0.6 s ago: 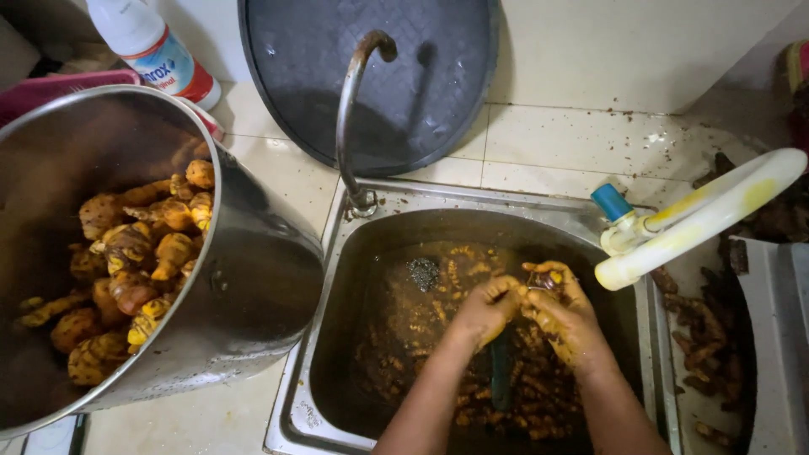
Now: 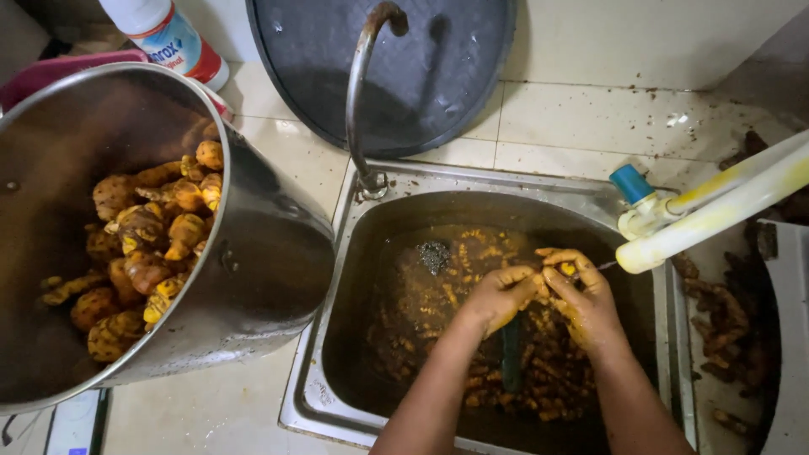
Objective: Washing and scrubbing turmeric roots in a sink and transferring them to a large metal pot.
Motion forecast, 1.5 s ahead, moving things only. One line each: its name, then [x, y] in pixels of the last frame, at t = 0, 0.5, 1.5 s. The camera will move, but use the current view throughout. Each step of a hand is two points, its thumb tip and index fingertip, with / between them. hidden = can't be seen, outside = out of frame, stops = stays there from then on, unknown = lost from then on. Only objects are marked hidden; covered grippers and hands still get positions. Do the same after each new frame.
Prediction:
left hand: [537, 277]/[541, 287] [524, 269]/[529, 278] [537, 285]/[532, 265]
right hand: [550, 269]/[555, 263] [533, 289]/[548, 261] [537, 291]/[542, 262]

